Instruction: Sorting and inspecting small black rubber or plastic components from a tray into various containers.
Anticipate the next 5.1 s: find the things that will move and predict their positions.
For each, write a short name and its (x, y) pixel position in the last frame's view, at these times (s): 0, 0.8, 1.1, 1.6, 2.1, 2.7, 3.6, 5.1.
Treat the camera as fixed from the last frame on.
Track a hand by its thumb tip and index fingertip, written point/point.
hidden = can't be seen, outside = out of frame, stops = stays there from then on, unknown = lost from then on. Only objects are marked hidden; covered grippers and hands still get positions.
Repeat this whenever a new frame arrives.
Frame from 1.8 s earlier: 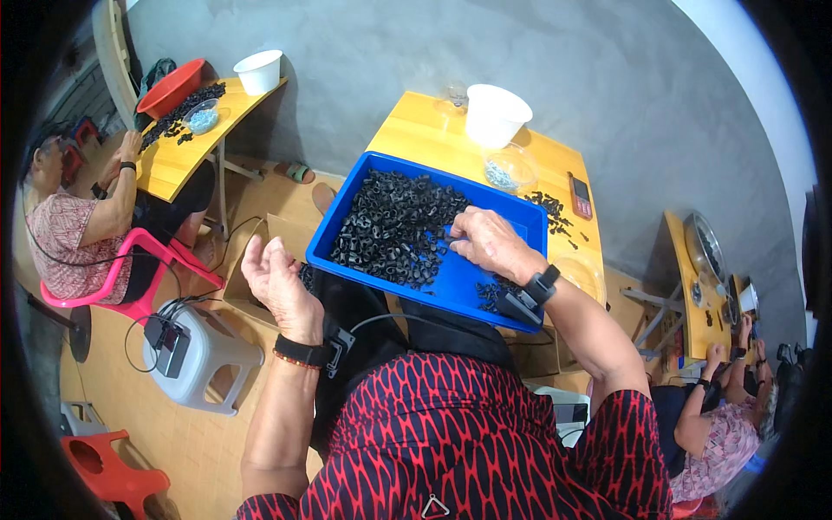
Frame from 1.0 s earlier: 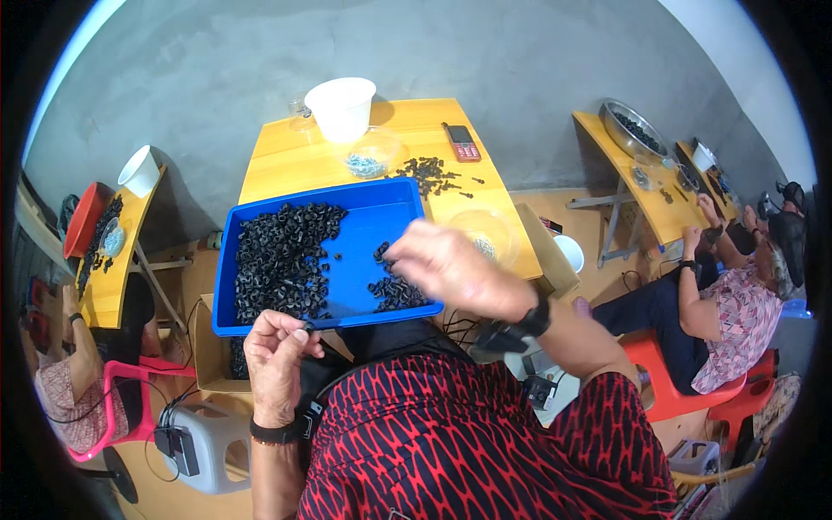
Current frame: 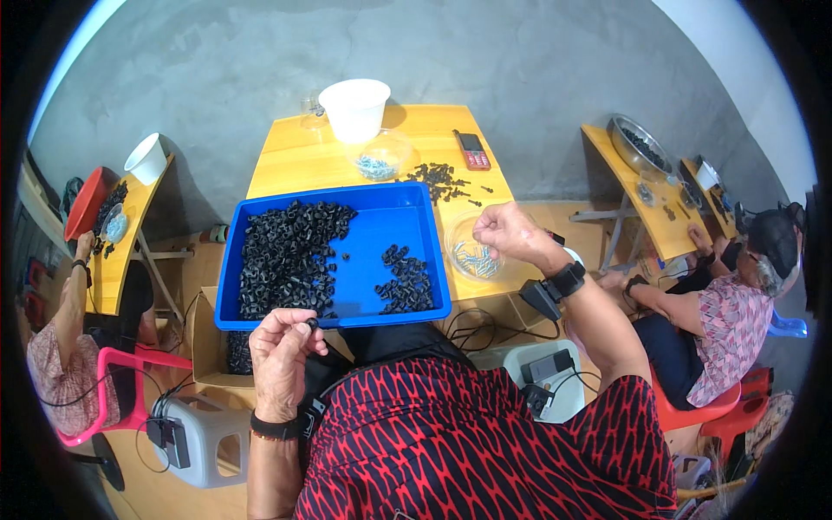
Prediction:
small black plastic clip: (312, 324) (328, 320) (328, 319) (329, 318) (336, 326) (301, 303) (318, 311) (329, 315)
small metal pin: (476, 230) (362, 284) (334, 309) (331, 316) hidden hidden hidden hidden
left hand: (303, 324)/(309, 315) (325, 326)/(325, 309) (326, 325)/(326, 312) (326, 325)/(326, 314) (336, 329)/(337, 320) (297, 308)/(299, 299) (312, 317)/(315, 306) (324, 319)/(325, 313)
right hand: (482, 237)/(484, 240) (369, 280)/(365, 275) (343, 305)/(338, 301) (339, 312)/(332, 308) (355, 325)/(342, 320) (356, 256)/(356, 246) (329, 306)/(314, 298) (326, 309)/(319, 306)

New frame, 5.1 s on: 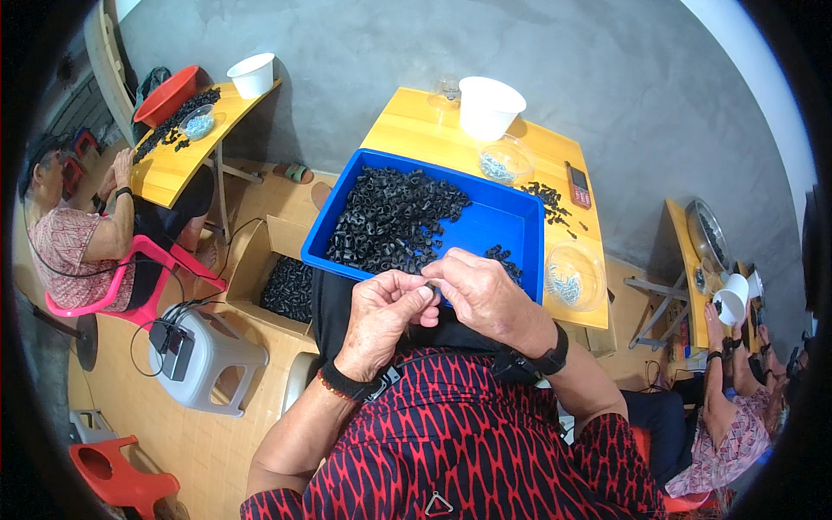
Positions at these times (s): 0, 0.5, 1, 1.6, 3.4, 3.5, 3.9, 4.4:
left hand: (426, 290)/(427, 284) (421, 282)/(423, 282) (422, 282)/(428, 282) (423, 288)/(424, 293) (277, 242)/(262, 240) stops
right hand: (439, 281)/(433, 276) (444, 287)/(437, 262) (427, 303)/(428, 276) (424, 302)/(433, 281) (445, 249)/(437, 242) (442, 252)/(434, 245) (449, 257)/(442, 246) (449, 254)/(443, 249)

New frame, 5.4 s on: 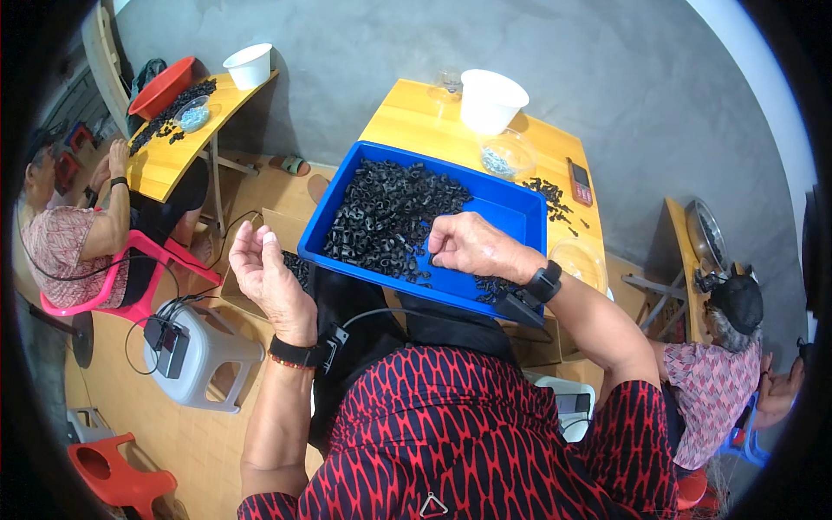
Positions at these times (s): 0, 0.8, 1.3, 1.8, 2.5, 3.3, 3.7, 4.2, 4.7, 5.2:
small black plastic clip: (432, 256) (413, 279) (407, 274) (407, 275) (433, 286) (447, 295) (447, 302) (362, 243) (357, 242) (369, 245)
small metal pin: hidden hidden hidden (573, 250) (508, 272) (457, 291) hidden hidden hidden hidden
left hand: (269, 231)/(254, 225) (410, 281)/(406, 277) (407, 276)/(406, 267) (406, 276)/(410, 268) (430, 290)/(432, 279) (443, 300)/(447, 288) (443, 302)/(447, 291) (359, 247)/(362, 239) (351, 244)/(352, 239) (364, 246)/(366, 240)
right hand: (439, 261)/(439, 253) (488, 272)/(484, 265) (567, 271)/(570, 270) (572, 256)/(571, 257) (519, 271)/(513, 264) (462, 291)/(462, 281) (463, 299)/(453, 290) (485, 245)/(476, 236) (446, 247)/(441, 244) (448, 231)/(445, 231)

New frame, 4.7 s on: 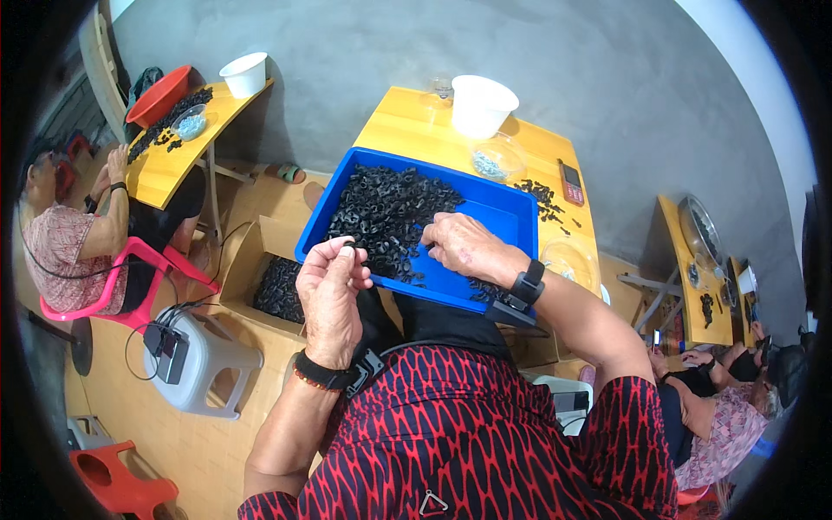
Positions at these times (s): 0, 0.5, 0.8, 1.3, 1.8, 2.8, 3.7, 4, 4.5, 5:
small black plastic clip: (351, 244) (363, 247) (407, 267) (422, 279) (424, 289) (424, 281) (428, 282) (428, 281) (424, 282) (298, 228)
small black plastic piece: hidden (434, 238) (454, 241) (431, 274) (426, 285) (429, 281) (432, 283) (431, 282) (425, 282) (298, 228)
left hand: (346, 247)/(346, 241) (358, 248)/(359, 243) (402, 271)/(406, 262) (417, 283)/(421, 274) (418, 286)/(420, 279) (417, 286)/(420, 280) (417, 283)/(420, 280) (419, 284)/(424, 282) (422, 289)/(423, 288) (295, 238)/(296, 238)
right hand: (439, 249)/(434, 246) (440, 232)/(437, 233) (462, 238)/(453, 236) (442, 272)/(433, 263) (443, 285)/(426, 278) (439, 283)/(431, 276) (425, 310)/(422, 269) (426, 302)/(430, 275) (423, 303)/(427, 277) (437, 247)/(437, 231)

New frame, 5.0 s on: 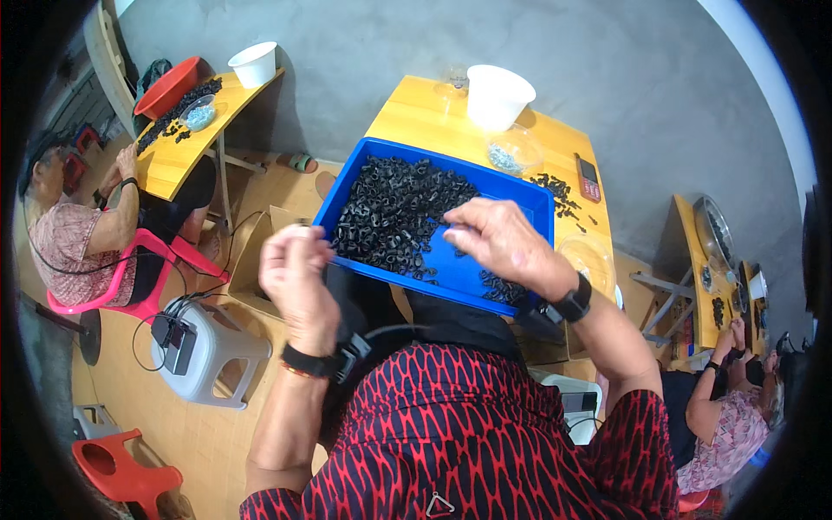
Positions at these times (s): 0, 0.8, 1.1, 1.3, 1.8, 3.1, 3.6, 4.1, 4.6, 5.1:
small black plastic clip: hidden hidden (445, 246) (449, 258) (403, 268) (389, 261) (391, 259) (414, 270) (437, 282) (446, 286)
small metal pin: hidden hidden hidden hidden hidden hidden (570, 260) (551, 263) (492, 272) (460, 279)
left hand: (303, 234)/(303, 234) (268, 249)/(255, 251) (272, 230)/(258, 221) (377, 253)/(376, 236) (405, 272)/(401, 267) (386, 264)/(386, 254) (389, 263)/(388, 254) (410, 275)/(412, 263) (433, 288)/(436, 274) (442, 291)/(448, 277)
right hand: (449, 244)/(449, 227) (448, 242)/(441, 233) (455, 249)/(447, 239) (458, 258)/(449, 250) (480, 282)/(472, 275) (575, 268)/(576, 269) (575, 263)/(569, 259) (559, 262)/(556, 247) (507, 272)/(506, 260) (471, 280)/(469, 266)

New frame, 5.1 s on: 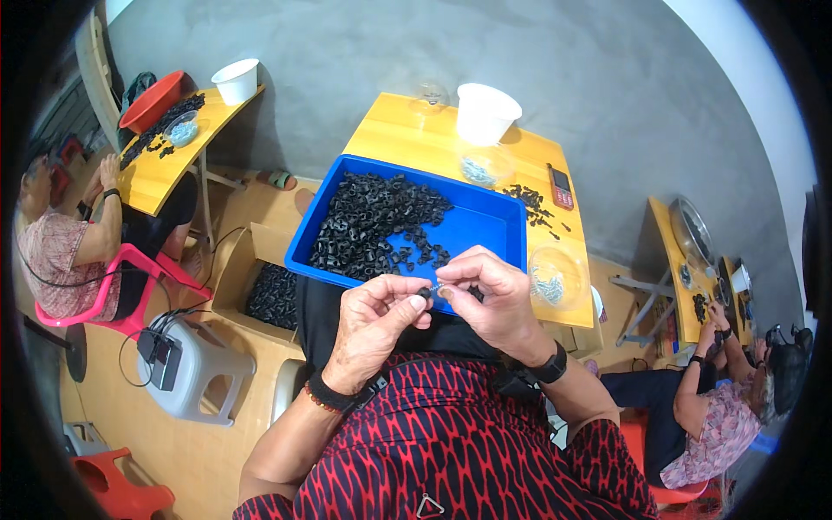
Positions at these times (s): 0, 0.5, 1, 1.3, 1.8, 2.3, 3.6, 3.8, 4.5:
right hand: (447, 288)/(445, 274) (428, 291)/(427, 278) (437, 285)/(434, 273) (438, 289)/(427, 278) (434, 296)/(413, 281) (434, 289)/(428, 281) (438, 299)/(432, 291) (436, 299)/(431, 290) (443, 304)/(429, 293)

